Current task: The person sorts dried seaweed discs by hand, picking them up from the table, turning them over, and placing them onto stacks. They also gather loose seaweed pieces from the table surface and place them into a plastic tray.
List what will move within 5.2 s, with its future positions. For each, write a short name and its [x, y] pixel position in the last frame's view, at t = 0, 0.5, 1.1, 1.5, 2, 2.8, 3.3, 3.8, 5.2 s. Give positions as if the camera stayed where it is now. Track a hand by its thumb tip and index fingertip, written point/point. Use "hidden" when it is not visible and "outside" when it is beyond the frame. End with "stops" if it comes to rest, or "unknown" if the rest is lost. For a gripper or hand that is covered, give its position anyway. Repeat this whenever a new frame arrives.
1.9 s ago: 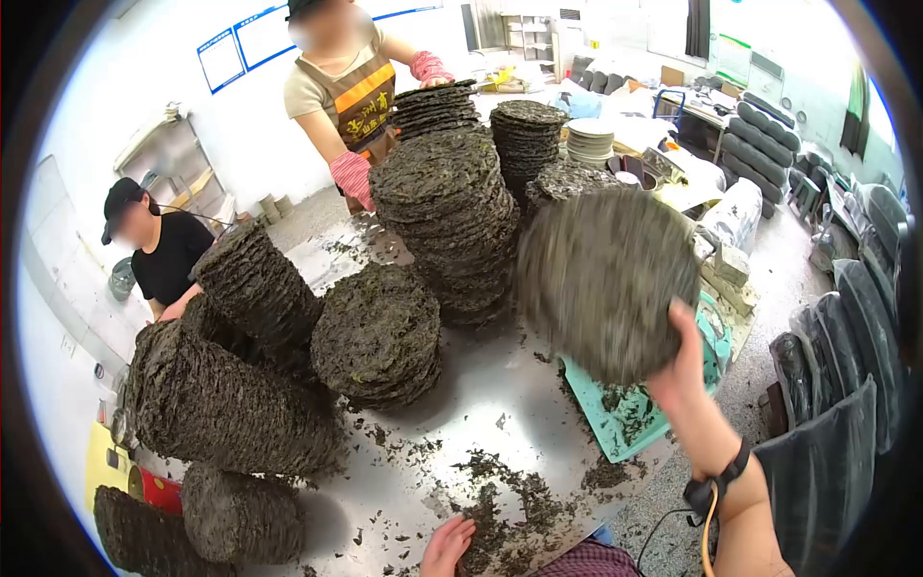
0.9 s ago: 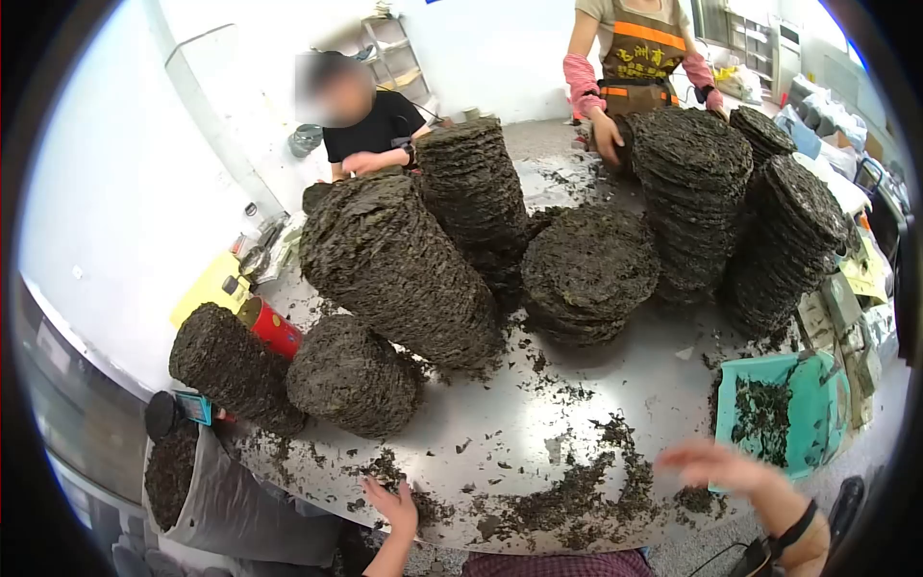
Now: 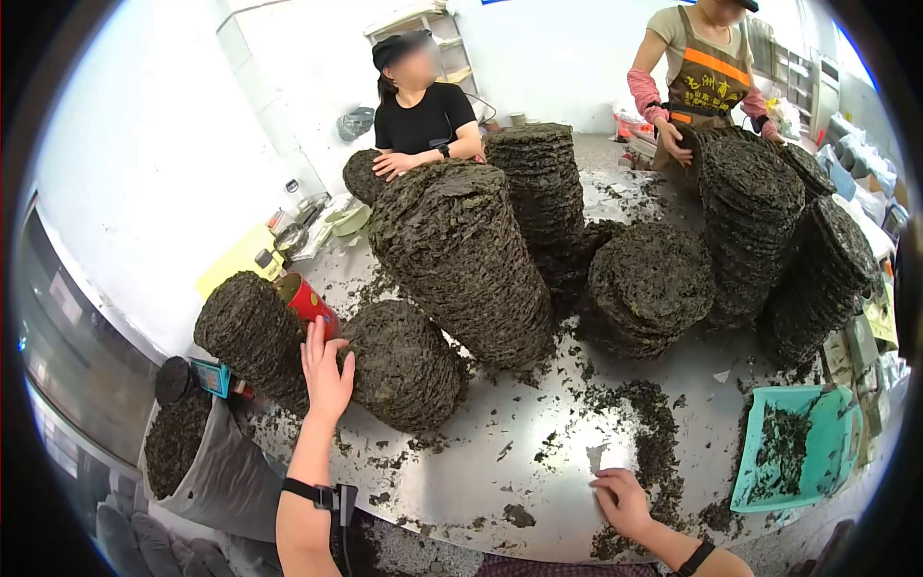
short stack of seaweed discs: [404, 365] [435, 415] [449, 426] stops
bundle of seaweed discs: hidden hidden [552, 429] [598, 447] [628, 442] [622, 443] [613, 459] [589, 462] [567, 482]
dried seaweed disc: hidden hidden hidden hidden hidden hidden hidden [678, 447] [718, 431]
left hand: [355, 360]/[346, 340] [376, 399]/[354, 385] [522, 477]/[456, 435] [599, 506]/[564, 465] [628, 511]/[589, 460] [621, 507]/[579, 458] [586, 519]/[562, 473] [593, 520]/[570, 485] [534, 530]/[534, 509]
right hand: [603, 495]/[602, 483] [590, 505]/[586, 492] [545, 540]/[582, 477] [599, 522]/[626, 468] [650, 495]/[658, 477] [715, 462]/[721, 456] [633, 534]/[660, 474] [656, 522]/[663, 482] [707, 494]/[735, 470]

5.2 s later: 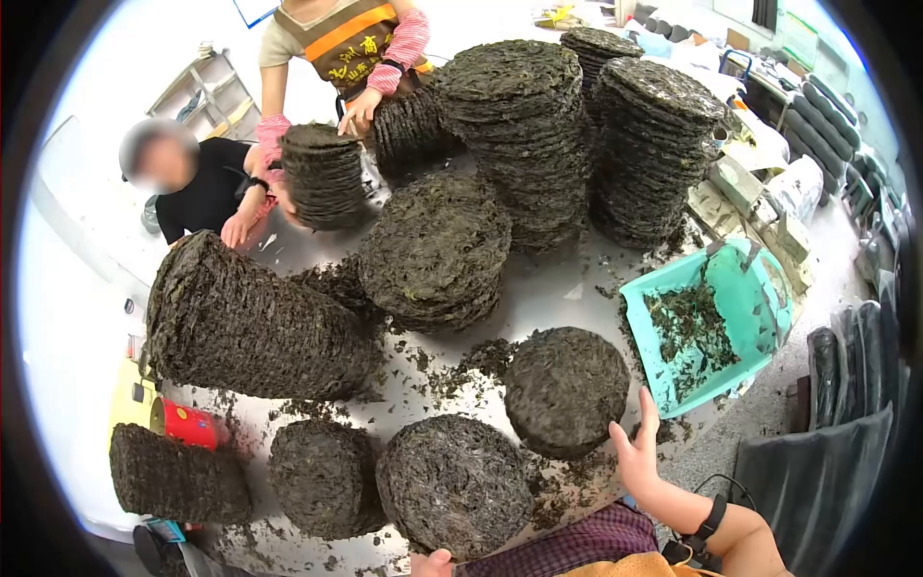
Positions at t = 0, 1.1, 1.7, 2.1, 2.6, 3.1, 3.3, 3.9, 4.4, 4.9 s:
bundle of seaweed discs: [453, 485] [457, 477] [460, 475] [455, 485] [447, 482] [455, 481] [450, 481] [455, 484] [431, 477] [413, 486]
dried seaweed disc: hidden hidden hidden [464, 458] [562, 386] stops
left hand: [445, 546]/[441, 522] [489, 543]/[471, 511] [493, 541]/[473, 511] [489, 536]/[466, 507] [491, 545]/[468, 512] [505, 551]/[484, 512] [510, 552]/[489, 510] [530, 537]/[503, 495] [481, 533]/[457, 511] [443, 542]/[447, 512]
right hand: [610, 434]/[632, 394] [512, 547]/[495, 488] [545, 508]/[540, 457] [536, 513]/[522, 483] [531, 528]/[515, 480] [523, 544]/[497, 499] [524, 538]/[492, 498] [511, 550]/[492, 480] [554, 487]/[546, 449] [580, 445]/[577, 418]

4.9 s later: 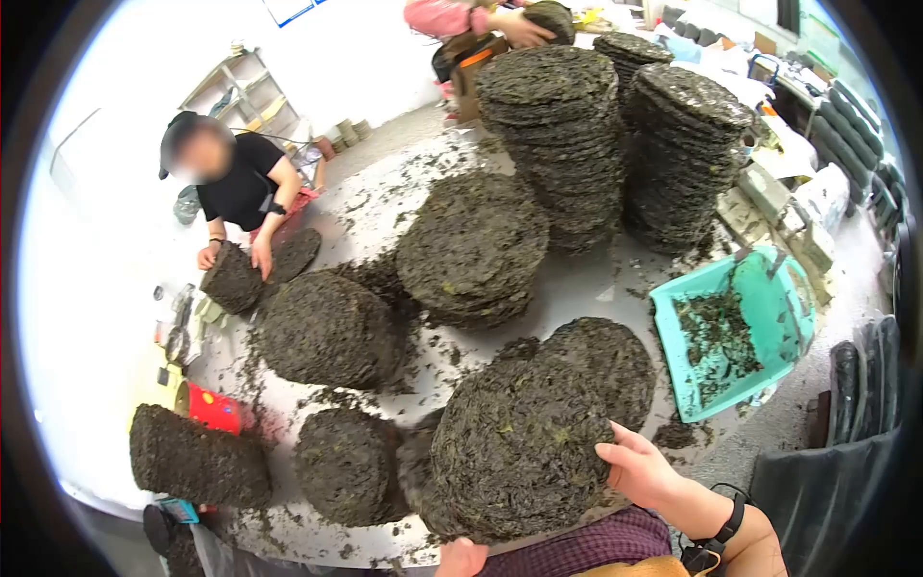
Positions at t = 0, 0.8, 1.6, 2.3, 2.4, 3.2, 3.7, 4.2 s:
short stack of seaweed discs: [350, 466] [350, 466] [350, 466] [350, 466] [350, 466] [350, 466] [350, 466] [362, 451]
bundle of seaweed discs: [440, 476] [419, 480] [471, 464] [610, 382] [605, 384] [574, 365] [432, 194] [443, 188]
dried seaweed disc: [522, 447] [489, 443] hidden hidden hidden hidden hidden hidden
left hand: [465, 533]/[471, 503] [486, 529]/[477, 500] [448, 531]/[453, 512] [586, 437]/[518, 392] [563, 413]/[513, 390] [506, 473]/[475, 439] [369, 514]/[329, 505] [336, 501]/[349, 492]
right hand: [606, 441]/[604, 416] [513, 536]/[503, 478] [576, 491]/[549, 471] [688, 391]/[695, 367] [676, 377]/[684, 360] [652, 363]/[641, 354] [476, 171]/[493, 193] [417, 504]/[389, 471]

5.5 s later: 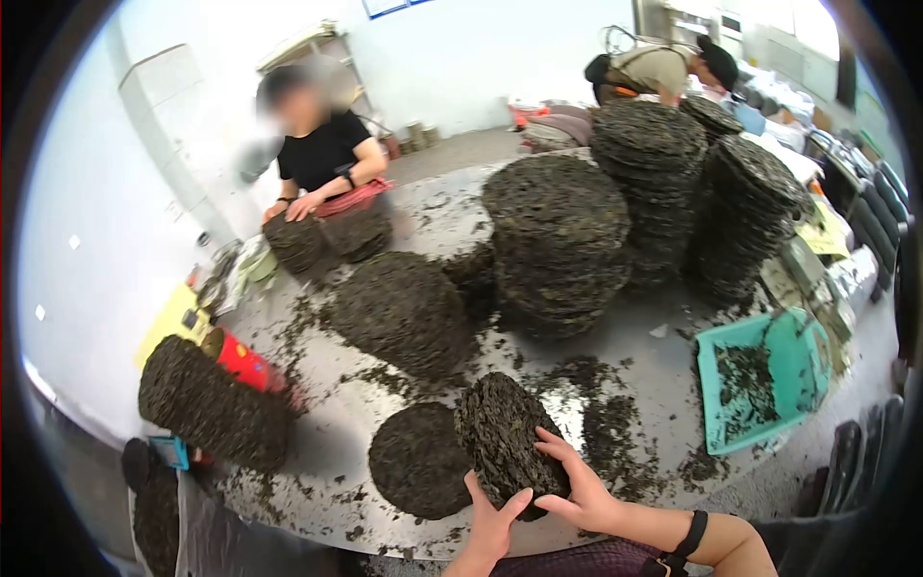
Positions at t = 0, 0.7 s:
small bundle of seaweed discs: [511, 443] [504, 466]
left hand: [527, 485]/[483, 465] [492, 516]/[484, 488]
right hand: [537, 506]/[542, 444] [663, 420]/[679, 400]

